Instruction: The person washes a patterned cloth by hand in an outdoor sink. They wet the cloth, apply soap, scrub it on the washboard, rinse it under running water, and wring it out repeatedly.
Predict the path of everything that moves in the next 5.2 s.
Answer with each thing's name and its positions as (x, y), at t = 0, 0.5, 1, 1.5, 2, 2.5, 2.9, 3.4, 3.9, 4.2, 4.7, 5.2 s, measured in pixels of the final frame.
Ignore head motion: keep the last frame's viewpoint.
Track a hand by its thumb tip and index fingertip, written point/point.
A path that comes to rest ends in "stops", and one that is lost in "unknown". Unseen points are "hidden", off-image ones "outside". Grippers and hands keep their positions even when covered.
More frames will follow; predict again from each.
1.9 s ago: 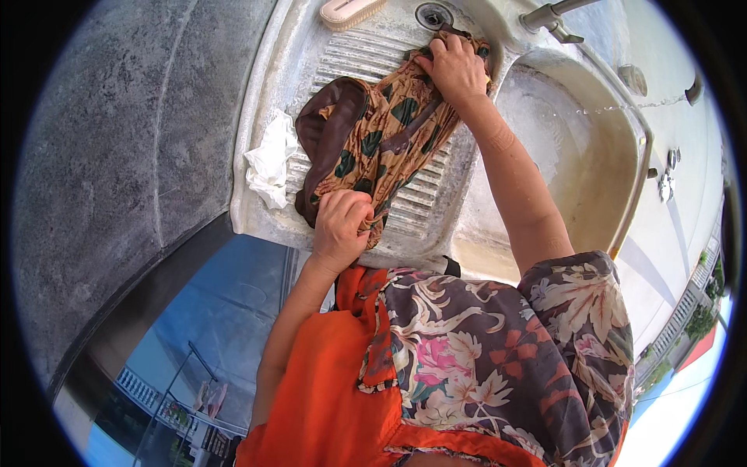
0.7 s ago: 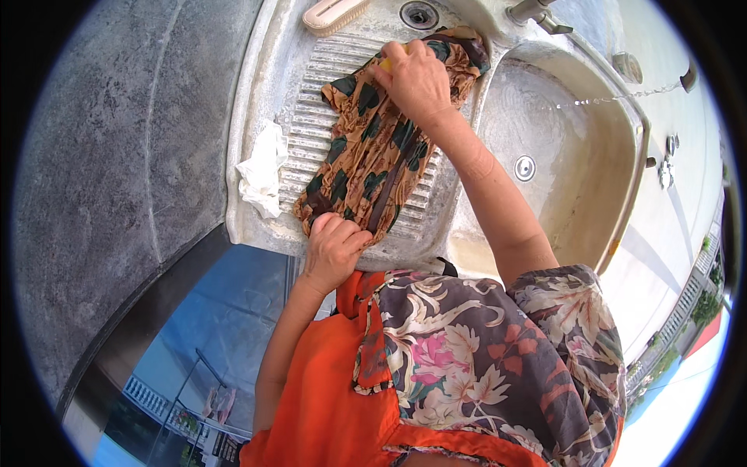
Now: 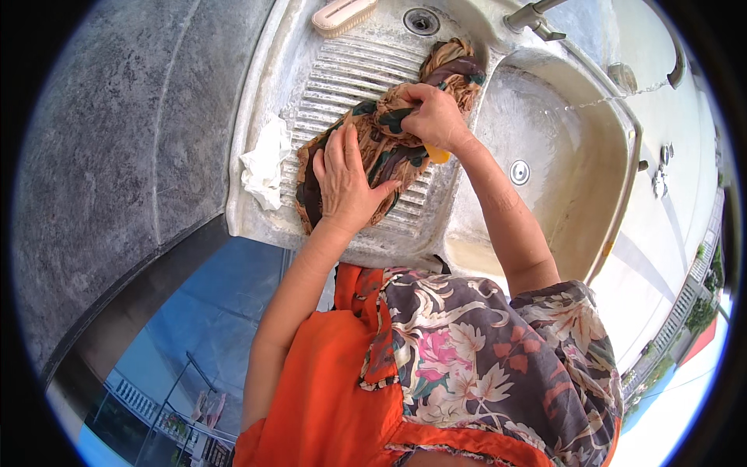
brown patterned cloth: (388, 140) (395, 115) (381, 130) (383, 122) (398, 112) (393, 119) (401, 103) (399, 103) (387, 133) (396, 100) (411, 97) (404, 91)
orange soap bar: (435, 149) (525, 76) (387, 42) (403, 74) (435, 155) (460, 89) (474, 47) (487, 7) (495, 19) stops
left hand: (392, 180)/(351, 125) (347, 217)/(350, 211) (339, 228)/(341, 222) (335, 147)/(334, 128) (342, 142)/(363, 139) (381, 150)/(376, 125) (381, 150)/(375, 127) (380, 141)/(361, 114) (383, 111)/(375, 116) (397, 82)/(391, 83) (407, 79)/(400, 82) (398, 76)/(394, 73)
right hand: (411, 113)/(405, 102) (520, 41)/(531, 26) (376, 46)/(391, 34) (408, 72)/(400, 59) (438, 154)/(429, 146) (378, 56)/(395, 49) (461, 4)/outside (452, 12)/outside (386, 110)/(395, 115) (390, 94)/(401, 89) (404, 96)/(421, 82) (403, 78)/(412, 74)

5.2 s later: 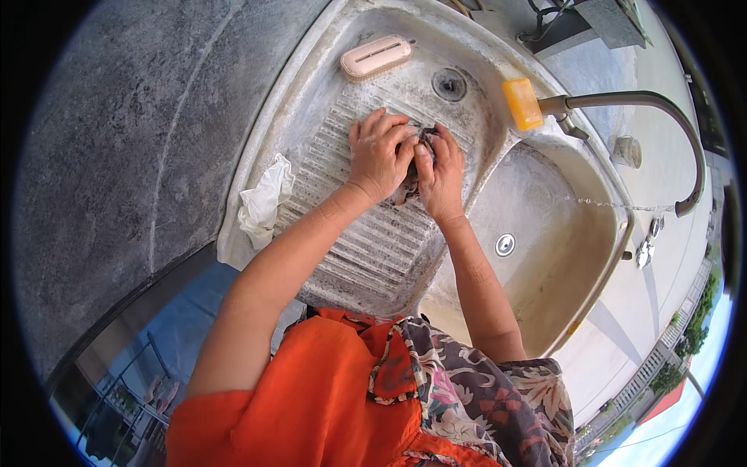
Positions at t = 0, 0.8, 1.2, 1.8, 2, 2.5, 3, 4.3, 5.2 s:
brown patterned cloth: (416, 158) (399, 179) (387, 189) (395, 177) (407, 168) (399, 190) (403, 188) (381, 192) (390, 231)
left hand: (414, 141)/(411, 135) (412, 129)/(404, 132) (393, 208)/(384, 206) (405, 146)/(398, 149) (417, 118)/(414, 110) (426, 120)/(416, 111) (420, 119)/(416, 112) (375, 124)/(381, 147) (363, 160)/(386, 169)
right hand: (418, 145)/(427, 140) (413, 137)/(417, 133) (393, 212)/(396, 207) (409, 155)/(411, 152) (417, 123)/(428, 118) (429, 133)/(437, 125) (427, 121)/(430, 117) (405, 191)/(415, 161) (352, 155)/(379, 159)

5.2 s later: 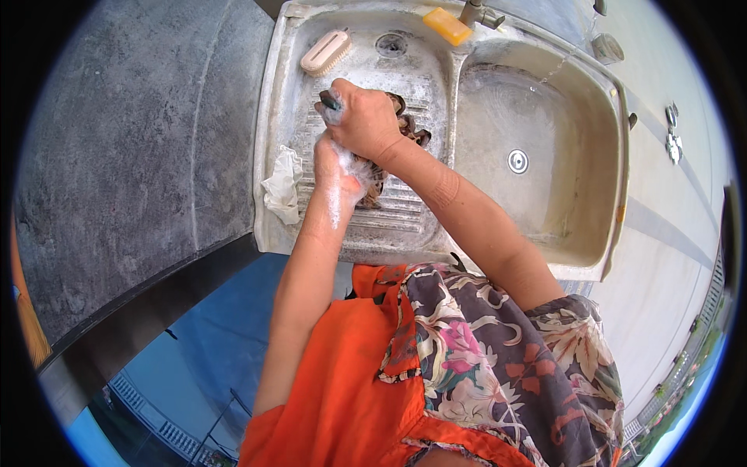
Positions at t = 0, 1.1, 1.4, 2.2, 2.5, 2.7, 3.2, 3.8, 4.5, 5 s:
brown patterned cloth: (379, 158) (373, 140) (364, 135) (362, 153) (374, 149) (369, 140) (379, 137) (393, 151) (375, 173) (375, 170)
left hand: (334, 114)/(354, 114) (364, 159)/(334, 134) (333, 135)/(341, 129) (328, 121)/(344, 113) (334, 137)/(350, 132) (339, 106)/(365, 104) (379, 179)/(338, 145) (413, 175)/(383, 126) (411, 179)/(394, 134) (416, 178)/(390, 136)
right hand: (322, 111)/(342, 106) (390, 107)/(396, 98) (390, 23)/(389, 23) (322, 110)/(338, 102) (309, 187)/(319, 173) (332, 78)/(357, 67) (386, 41)/(397, 22) (377, 65)/(381, 53) (372, 153)/(381, 139) (368, 141)/(380, 126)

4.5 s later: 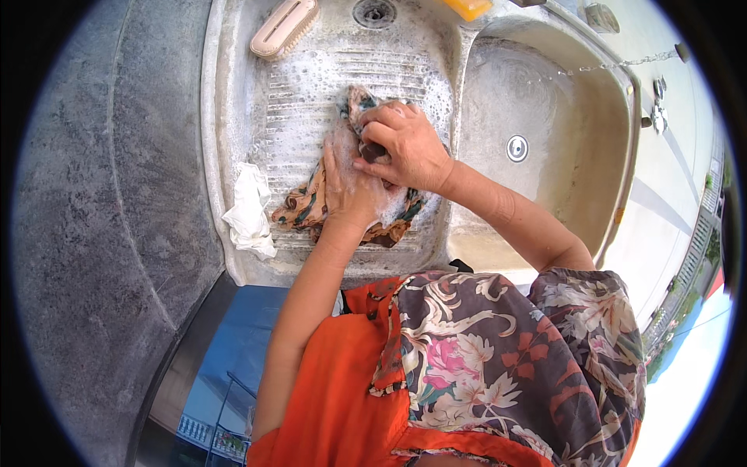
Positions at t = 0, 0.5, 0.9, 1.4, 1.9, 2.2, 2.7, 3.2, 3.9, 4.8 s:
brown patterned cloth: (362, 181) (361, 175) (378, 150) (377, 149) (355, 107) (372, 123) (365, 160) (365, 170) (372, 134) (352, 173)
left hand: (404, 181)/(383, 128) (409, 178)/(376, 126) (403, 162)/(363, 117) (403, 160)/(356, 114) (357, 89)/(363, 41) (378, 153)/(359, 106) (400, 164)/(369, 120) (397, 161)/(371, 122) (397, 153)/(366, 113) (379, 184)/(352, 136)
right hand: (359, 161)/(370, 142) (352, 144)/(368, 122) (347, 49)/(363, 34) (359, 34)/(364, 27) (291, 315)/(297, 249) (354, 61)/(357, 30) (374, 122)/(371, 100) (362, 149)/(359, 133) (345, 44)/(349, 35) (358, 188)/(359, 178)

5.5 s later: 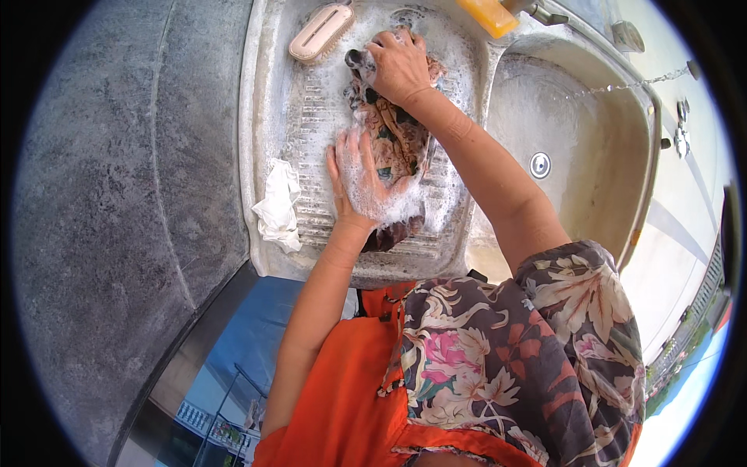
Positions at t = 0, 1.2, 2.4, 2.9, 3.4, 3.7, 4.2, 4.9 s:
brown patterned cloth: (391, 140) (372, 136) (395, 152) (395, 153) (394, 104) (389, 94) (387, 98) (417, 137)
left hand: (408, 176)/(363, 134) (356, 114)/(344, 90) (417, 186)/(380, 139) (411, 178)/(378, 134) (409, 148)/(371, 114) (395, 100)/(393, 97) (328, 127)/(312, 108) (369, 144)/(359, 127)
right hand: (376, 72)/(370, 56) (353, 83)/(376, 81) (379, 99)/(378, 82) (373, 142)/(368, 123) (556, 186)/(550, 183) (496, 123)/(478, 132) (538, 168)/(531, 163) (380, 142)/(390, 139)

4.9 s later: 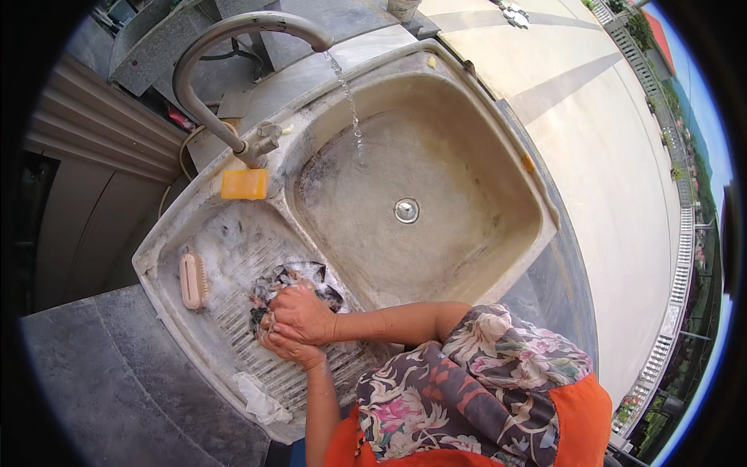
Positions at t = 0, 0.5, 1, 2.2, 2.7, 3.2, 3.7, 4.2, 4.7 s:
brown patterned cloth: (296, 294) (276, 274) (262, 279) (270, 291) (296, 317) (292, 316) (266, 307) (276, 308) (272, 313)
left hand: (273, 325)/(263, 315) (242, 280)/(234, 275) (239, 256)/(231, 249) (250, 277)/(244, 271) (308, 331)/(291, 321) (268, 298)/(272, 294) (218, 317)/(232, 308) (283, 276)/(265, 271) (234, 289)/(235, 292)
right hand: (273, 323)/(279, 314) (252, 284)/(258, 264) (240, 254)/(244, 231) (249, 278)/(253, 264) (301, 326)/(298, 315) (271, 290)/(280, 291) (303, 250)/(297, 235) (319, 267)/(312, 287) (399, 192)/(388, 197)

